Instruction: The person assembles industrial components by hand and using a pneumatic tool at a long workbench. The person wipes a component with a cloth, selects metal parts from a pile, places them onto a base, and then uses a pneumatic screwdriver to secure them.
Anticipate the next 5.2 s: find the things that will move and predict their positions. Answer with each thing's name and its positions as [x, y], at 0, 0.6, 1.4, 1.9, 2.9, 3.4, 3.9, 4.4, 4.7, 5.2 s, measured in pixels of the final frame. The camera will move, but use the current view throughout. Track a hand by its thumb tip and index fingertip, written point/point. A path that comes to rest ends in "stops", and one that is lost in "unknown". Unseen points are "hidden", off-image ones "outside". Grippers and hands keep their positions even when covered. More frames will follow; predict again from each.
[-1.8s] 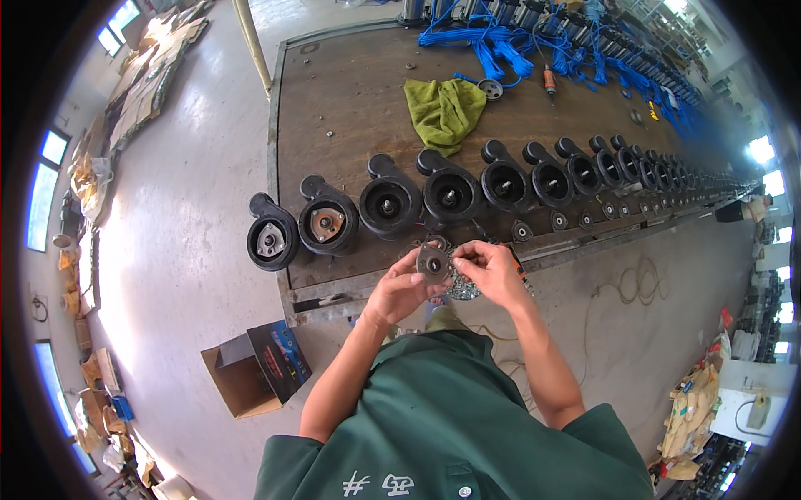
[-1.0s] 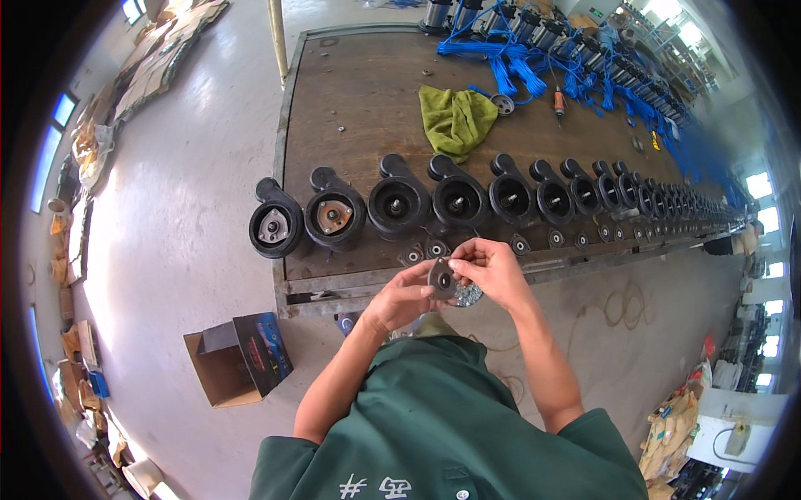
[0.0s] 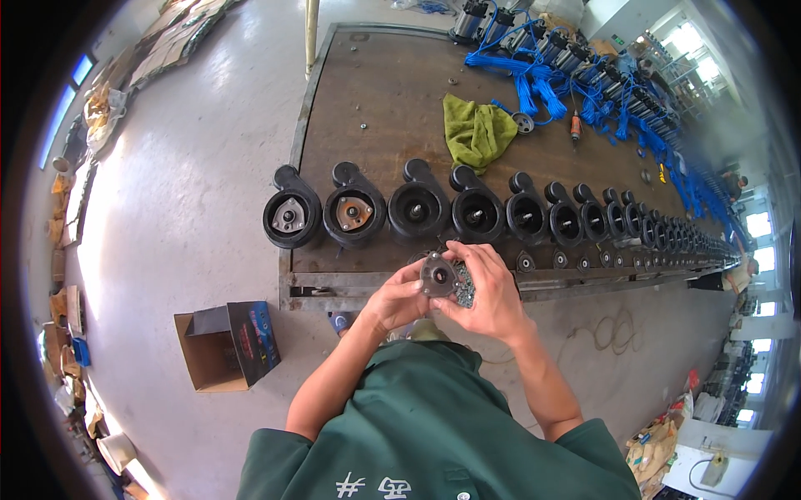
silver triangular metal plate: [437, 276] [423, 206] stops
rusty triangular metal plate: [422, 261] [422, 261] [423, 260] [420, 283] [460, 293] [458, 295] [455, 291] [439, 279] [434, 281] [445, 276]
left hand: [419, 283]/[448, 257] [422, 289]/[420, 281] [428, 271]/[415, 254] [414, 283]/[420, 282] [446, 281]/[466, 290] [442, 279]/[463, 288] [436, 274]/[462, 285] [420, 269]/[445, 271] [416, 273]/[439, 273] [425, 269]/[447, 274]
right hand: [441, 300]/[452, 244] [429, 222]/[433, 189] [464, 258]/[468, 253] [463, 295]/[463, 287] [486, 286]/[483, 283] [468, 285]/[473, 279] [467, 275]/[474, 273] [459, 293]/[462, 289] [455, 297]/[456, 292] [462, 287]/[466, 284]

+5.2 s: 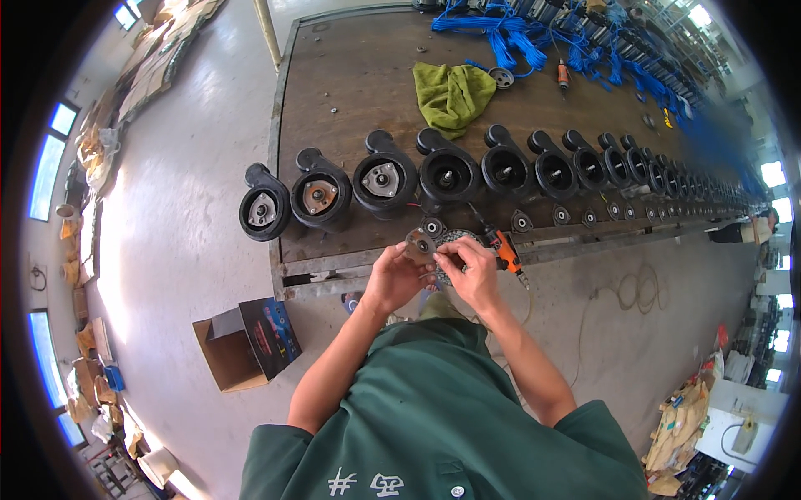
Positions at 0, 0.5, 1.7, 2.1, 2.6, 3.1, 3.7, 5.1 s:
rusty triangular metal plate: [421, 246] [419, 244] [420, 233] [416, 231] [419, 242] [414, 241] [432, 225] [444, 173]
left hand: [398, 242]/[423, 244] [396, 240]/[424, 242] [404, 241]/[428, 237] [400, 242]/[434, 229] [397, 245]/[429, 230] [388, 239]/[428, 222] [428, 231]/[419, 220] [425, 237]/[435, 217]
right hand: [439, 255]/[443, 251] [442, 256]/[444, 253] [414, 252]/[421, 236] [410, 257]/[416, 237] [411, 269]/[419, 215] [420, 265]/[422, 205] [438, 238]/[443, 194] [447, 187]/[450, 163]

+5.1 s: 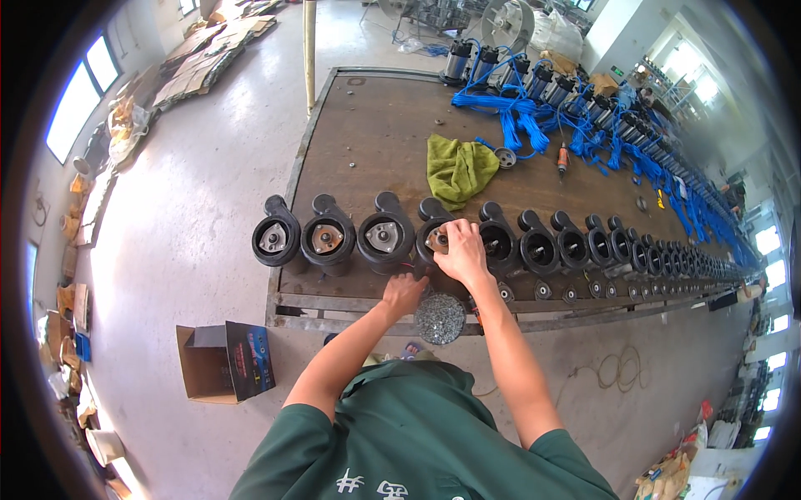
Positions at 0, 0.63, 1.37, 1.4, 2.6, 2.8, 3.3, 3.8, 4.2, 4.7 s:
dark gray triangular metal plate: hidden hidden [396, 305] [395, 305] [401, 310] [403, 314] [408, 316] [418, 319] [409, 312] [406, 309]
left hand: [414, 296]/[426, 279] [417, 292]/[419, 285] [390, 304]/[399, 300] [388, 303]/[399, 301] [386, 307]/[404, 309] [385, 310]/[408, 309] [392, 316]/[415, 307] [396, 315]/[425, 315] [389, 307]/[418, 306] [388, 306]/[412, 305]
right hand: [440, 252]/[446, 231] [443, 253]/[445, 234] [436, 323]/[440, 317] [436, 322]/[440, 318] [436, 315]/[439, 314] [427, 317]/[425, 321] [423, 319]/[425, 325] [424, 301]/[426, 295] [432, 299]/[431, 290] [434, 321]/[441, 320]

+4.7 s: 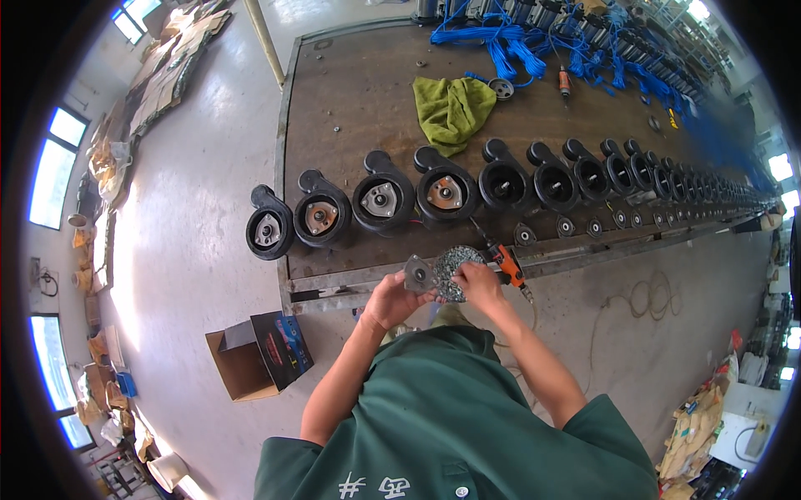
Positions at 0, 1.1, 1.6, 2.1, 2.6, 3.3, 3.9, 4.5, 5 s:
dark gray triangular metal plate: [419, 274] [426, 265] [473, 260] [513, 180] [503, 186] stops
gray triangular metal plate: [524, 234] [524, 234] [524, 234] [524, 234] [524, 234] [528, 240] [531, 246] [425, 247] [437, 249]
left hand: [399, 274]/[426, 267] [410, 272]/[438, 267] [446, 259]/[472, 249] [472, 245]/[483, 255] [448, 257]/[454, 264] [520, 248]/[522, 237] [540, 258]/[541, 232] [416, 240]/[439, 235] [422, 243]/[443, 231]
right hand: [454, 277]/[461, 274] [424, 290]/[426, 280] [477, 277]/[483, 239] [510, 195]/[520, 166] [501, 199]/[507, 174] [441, 272]/[445, 264] [426, 261]/[426, 256] [430, 263]/[433, 263] [466, 256]/[465, 256]

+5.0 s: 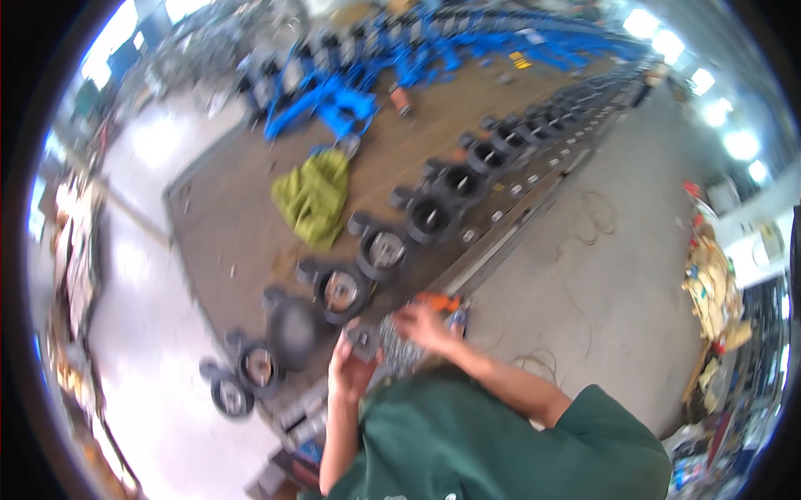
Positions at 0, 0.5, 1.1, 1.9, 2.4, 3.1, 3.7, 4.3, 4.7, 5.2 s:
gray triangular metal plate: [363, 339] [379, 337] [374, 338] [361, 338] [366, 337] [369, 337] [392, 348] [368, 328] [368, 329] [385, 312]
left hand: [345, 346]/[358, 322] [356, 347]/[372, 319] [352, 351]/[366, 322] [342, 355]/[350, 325] [347, 353]/[355, 325] [347, 354]/[357, 325] [363, 361]/[380, 333] [341, 353]/[354, 319] [344, 356]/[353, 318] [350, 340]/[365, 310]
right hand: [394, 322]/[394, 321] [400, 319]/[394, 320] [393, 325]/[394, 319] [405, 341]/[405, 337] [408, 342]/[409, 337] [403, 340]/[403, 335] [371, 345]/[368, 338] [370, 364]/[362, 348] [373, 368]/[362, 336] [390, 333]/[377, 295]

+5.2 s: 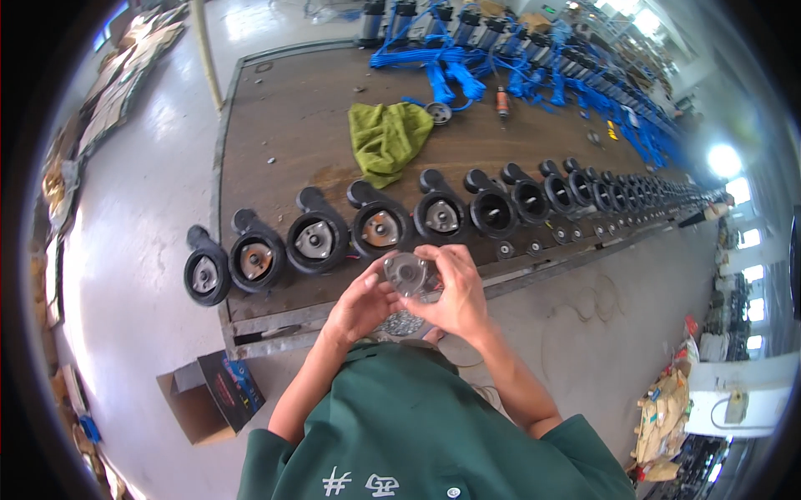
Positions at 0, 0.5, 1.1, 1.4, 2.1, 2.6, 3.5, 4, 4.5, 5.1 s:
gray triangular metal plate: [407, 274] [492, 213] [483, 214] [481, 213] [473, 210] stops
gray triangular metal plate: [504, 250] hidden hidden hidden hidden hidden [394, 293] [390, 281] [387, 288] [383, 288]
left hand: [374, 278]/[398, 260] [385, 278]/[397, 279] [389, 279]/[398, 281] [385, 280]/[395, 282] [470, 287]/[469, 278] [488, 256]/[484, 240] [382, 285]/[401, 277] [381, 280]/[397, 269] [377, 285]/[392, 276] [368, 284]/[389, 274]
right hand: [416, 292]/[427, 250] [491, 223]/[508, 208] [484, 221]/[500, 211] [484, 221]/[499, 214] [409, 312]/[413, 295] [378, 301]/[374, 288] [383, 307]/[383, 306] [398, 303]/[399, 301] [389, 302]/[391, 304] [408, 294]/[408, 294]

